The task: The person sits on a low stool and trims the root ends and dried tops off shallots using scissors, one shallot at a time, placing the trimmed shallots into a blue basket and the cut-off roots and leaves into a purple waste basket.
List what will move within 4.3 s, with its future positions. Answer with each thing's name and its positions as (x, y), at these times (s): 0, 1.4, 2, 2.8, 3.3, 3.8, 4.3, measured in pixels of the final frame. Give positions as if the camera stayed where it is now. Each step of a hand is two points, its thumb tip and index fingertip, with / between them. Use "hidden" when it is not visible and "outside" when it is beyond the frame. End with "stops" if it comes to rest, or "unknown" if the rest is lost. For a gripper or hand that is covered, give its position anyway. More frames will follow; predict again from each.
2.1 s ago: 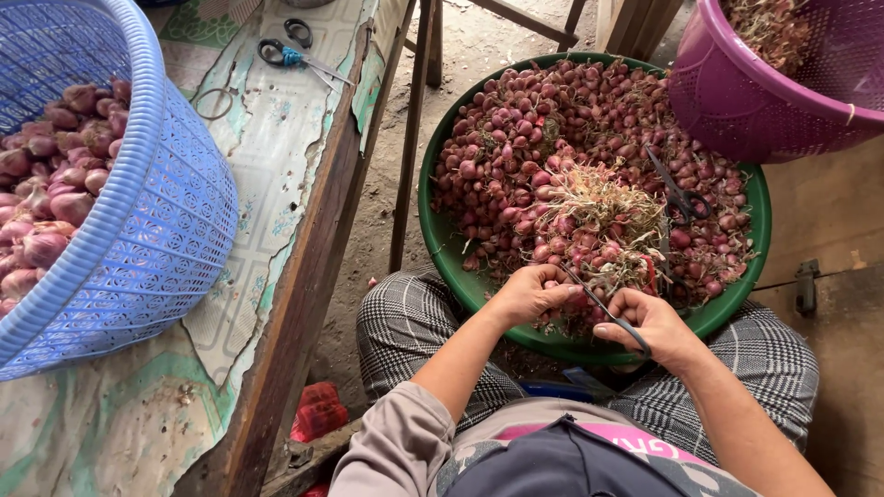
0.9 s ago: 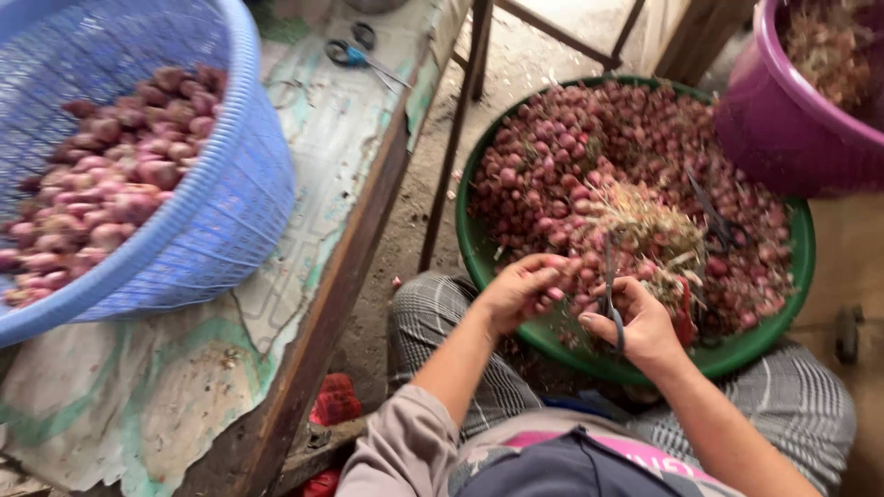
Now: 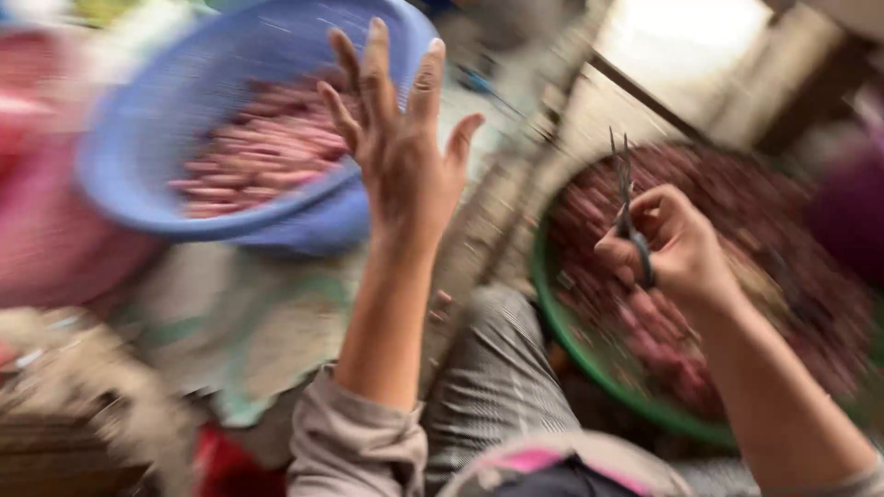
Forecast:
grey-handled scissors: (628, 221) (652, 352) (744, 362) (730, 405) (718, 400) (723, 410) (705, 417)
left hand: (484, 122)/(441, 51) (660, 293)/(710, 283) (653, 347)/(662, 333) (652, 338)/(676, 332) (652, 325)/(646, 316) (670, 359)/(682, 337) (683, 338)/(674, 331)
right hand: (611, 247)/(631, 217) (664, 369)/(677, 334) (714, 368)/(743, 340) (718, 419)/(715, 405) (711, 416)/(700, 405) (721, 417)/(711, 414) (704, 421)/(695, 426)

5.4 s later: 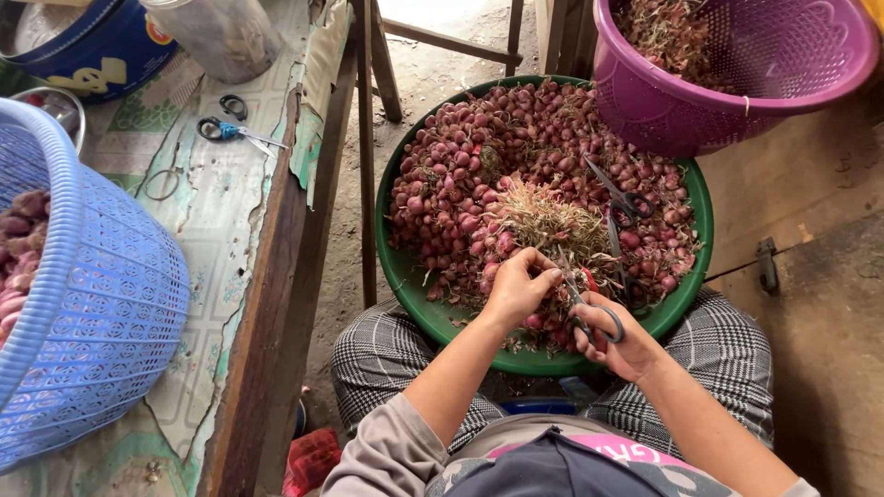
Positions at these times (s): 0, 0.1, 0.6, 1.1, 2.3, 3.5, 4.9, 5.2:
grey-handled scissors: (580, 301) (575, 301) (608, 319) (589, 324) (600, 316) (599, 311) (583, 304) (581, 306)
left hand: (556, 270)/(552, 270) (553, 271)/(549, 270) (563, 293)/(555, 275) (553, 281)/(546, 274) (561, 263)/(548, 261) (563, 257)/(550, 255) (563, 282)/(551, 279) (560, 283)/(551, 283)
right hand: (581, 306)/(582, 310) (571, 305)/(575, 308) (606, 330)/(606, 333) (587, 331)/(589, 335) (598, 322)/(600, 326) (593, 315)/(589, 320) (576, 313)/(583, 316) (572, 315)/(581, 314)

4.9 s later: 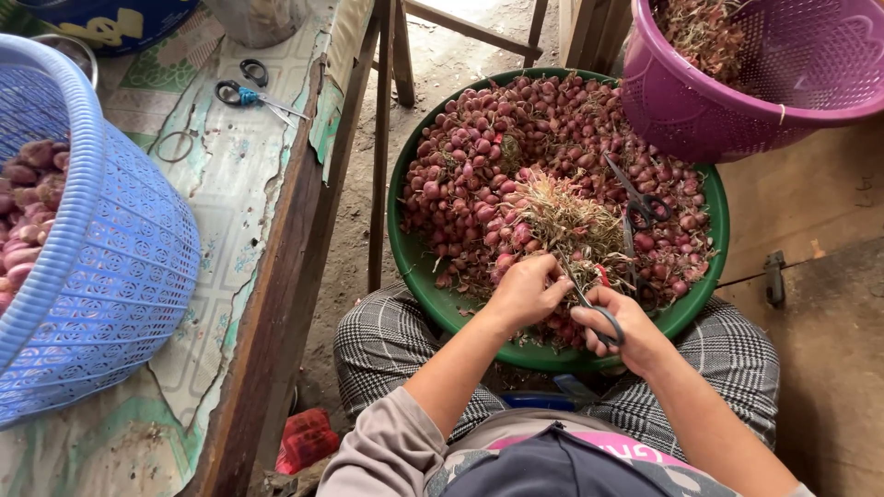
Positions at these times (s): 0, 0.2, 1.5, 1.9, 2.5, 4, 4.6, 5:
grey-handled scissors: (587, 304) (584, 305) (604, 327) (586, 306) (600, 315) (582, 303) stops
handful of trimmed shallots: hidden (543, 284) (550, 278) (542, 282) (532, 256) (532, 272) stops
left hand: (570, 280)/(557, 276) (567, 280)/(557, 280) (559, 287)/(550, 280) (552, 282)/(550, 284) (545, 261)/(535, 253) (557, 277)/(554, 276) (551, 276)/(552, 274) (538, 271)/(539, 272)
right hand: (579, 312)/(586, 315) (576, 313)/(584, 313) (591, 336)/(600, 333) (581, 319)/(590, 318) (592, 322)/(595, 322) (573, 311)/(582, 314) (565, 314)/(580, 314) (566, 316)/(580, 315)

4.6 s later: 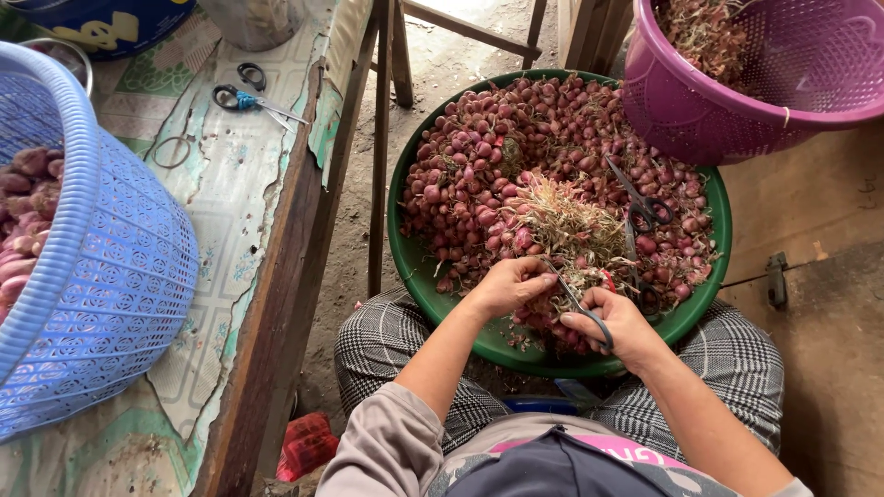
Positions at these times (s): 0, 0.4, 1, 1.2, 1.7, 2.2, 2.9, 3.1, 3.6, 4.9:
grey-handled scissors: (580, 306) (582, 308) (596, 321) (581, 319) (572, 307) (567, 300) (553, 315) (546, 308) (567, 292) (594, 325)
handful of trimmed shallots: (530, 275) (526, 275) (532, 257) (530, 264) (522, 278) (521, 274) (495, 287) (499, 291) (507, 299) (533, 287)
left hand: (553, 279)/(553, 277) (539, 274)/(539, 274) (546, 266)/(536, 264) (545, 269)/(538, 275) (546, 277)/(542, 283) (544, 275)/(541, 282) (521, 286)/(521, 290) (526, 299)/(527, 304) (528, 299)/(528, 308) (546, 281)/(551, 277)
right hand: (566, 317)/(582, 316) (568, 319)/(582, 318) (582, 325)/(589, 328) (569, 321)/(577, 329) (562, 311)/(570, 320) (554, 303)/(565, 313) (532, 325)/(545, 305) (530, 321)/(535, 288) (539, 303)/(547, 281) (579, 320)/(601, 297)

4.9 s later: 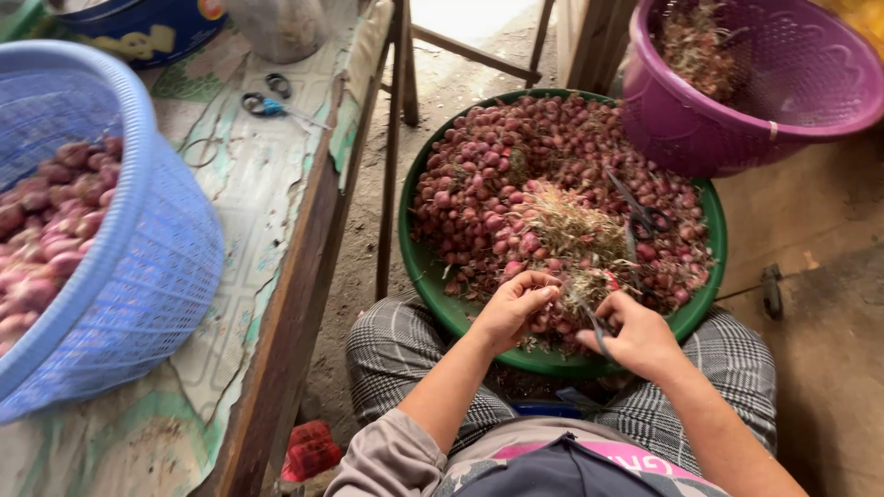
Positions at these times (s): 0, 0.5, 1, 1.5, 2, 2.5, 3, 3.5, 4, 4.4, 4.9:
grey-handled scissors: (597, 329) (550, 303) (489, 269) (465, 243) (562, 293) (663, 213) (664, 188) stops
black-handled scissors: (637, 208) (637, 208) (637, 208) (637, 208) (637, 208) (637, 208) (635, 207) (664, 234) (610, 269) (602, 294) (592, 327)
shallot bunch tied with red string: (576, 260) (576, 260) (576, 260) (576, 260) (576, 260) (584, 259) (583, 260) (578, 260) (575, 263) (576, 260) (558, 262)
handful of trimmed shallots: (536, 294) (520, 293) (448, 243) hidden hidden hidden hidden hidden hidden hidden hidden
left hand: (549, 288)/(554, 284) (520, 273)/(529, 275) (457, 218)/(458, 222) (238, 134)/(144, 109) (563, 276)/(564, 267) (570, 286)/(571, 268) (552, 290)/(555, 282) (551, 270)/(555, 259) (576, 286)/(579, 257) (565, 279)/(577, 255) (542, 283)/(541, 272)
right hand: (582, 326)/(603, 304) (537, 294)/(547, 268) (478, 271)/(481, 226) (462, 242)/(468, 218) (563, 320)/(570, 282) (660, 230)/(658, 219) (633, 226)/(642, 211) (659, 267)/(653, 238) (584, 293)/(621, 264) (588, 298)/(610, 267) (565, 341)/(573, 331)

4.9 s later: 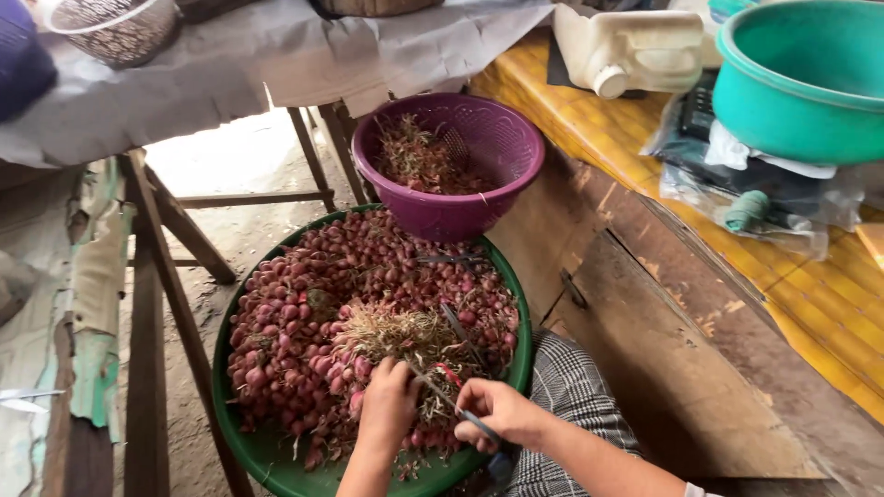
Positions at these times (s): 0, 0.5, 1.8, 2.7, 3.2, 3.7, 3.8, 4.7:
black-handled scissors: (463, 411) (456, 409) (472, 395) (482, 391) (460, 393) (472, 403) (458, 401) (475, 392)
shallot bunch tied with red string: (407, 366) (401, 366) (415, 358) (425, 352) stops
left hand: (417, 379)/(411, 370) (411, 379)/(406, 380) (437, 370)/(427, 370) (420, 373)/(407, 362) stops
right hand: (459, 428)/(463, 410) (453, 416)/(456, 416) (478, 404)/(482, 402) (484, 398)/(488, 394) (465, 399)/(472, 400) (479, 407)/(485, 408) (465, 406)/(472, 407) (482, 396)/(484, 397)

